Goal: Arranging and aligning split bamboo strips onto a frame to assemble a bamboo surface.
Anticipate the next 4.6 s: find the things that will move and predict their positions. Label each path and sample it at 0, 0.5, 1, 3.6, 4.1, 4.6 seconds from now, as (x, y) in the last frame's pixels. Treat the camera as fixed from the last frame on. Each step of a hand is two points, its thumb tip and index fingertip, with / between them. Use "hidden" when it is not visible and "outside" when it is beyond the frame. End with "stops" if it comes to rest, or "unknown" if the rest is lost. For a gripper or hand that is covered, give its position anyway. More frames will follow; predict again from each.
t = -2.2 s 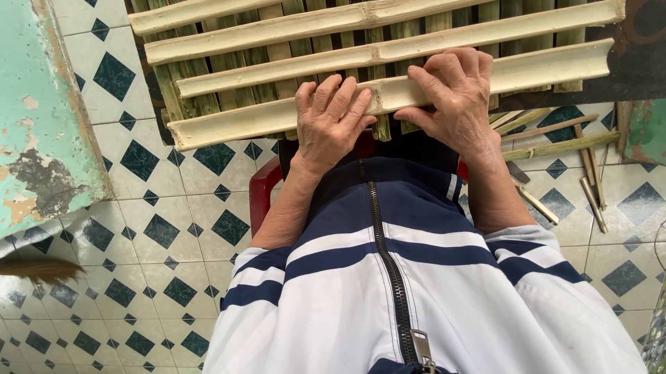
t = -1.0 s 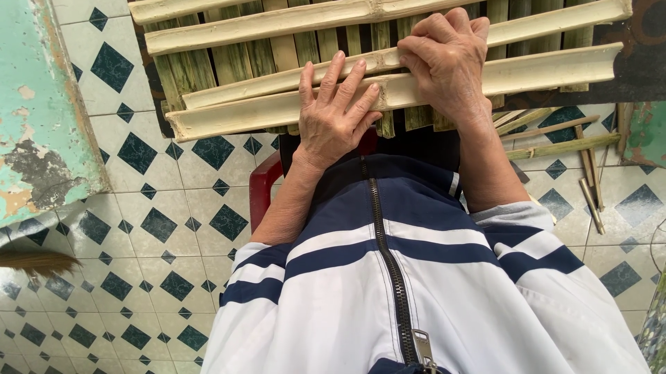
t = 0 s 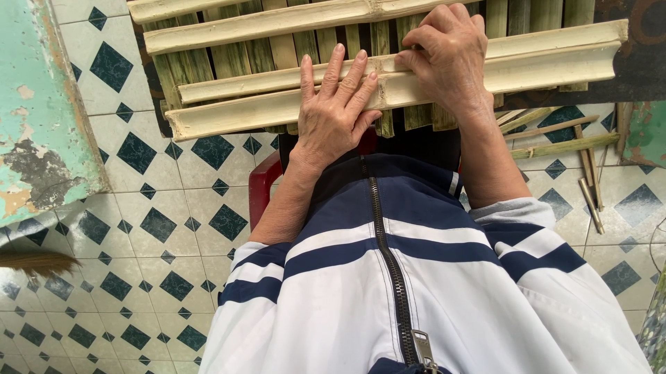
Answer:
long split bamboo strip: (391, 6) (394, 6) (400, 34) (396, 41) stops
pale split bamboo strip: (182, 4) (182, 4) (182, 4) (384, 14) stops
left hand: (385, 109)/(377, 73) (386, 111)/(376, 76) (386, 110)/(378, 73) (406, 96)/(375, 24) stops
right hand: (393, 53)/(407, 46) (393, 9)/outside (385, 31)/(391, 30) unknown

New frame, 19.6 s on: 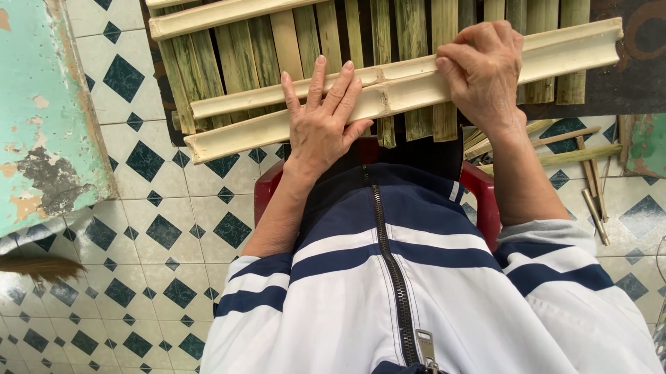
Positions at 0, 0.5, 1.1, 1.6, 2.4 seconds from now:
wide split bamboo strip: (402, 96) (401, 81) (403, 35) (403, 28) (395, 30)
narrow split bamboo strip: (404, 69) (401, 54) (402, 6) (403, 1) (397, 1)
left hand: (375, 117)/(360, 78) (386, 103)/(374, 56) (385, 57)/(373, 13) (392, 46)/(376, 1) (385, 46)/outside
right hand: (439, 55)/(442, 50) (439, 36)/(451, 29) (434, 25)/(443, 25) (432, 44)/outside (405, 41)/outside

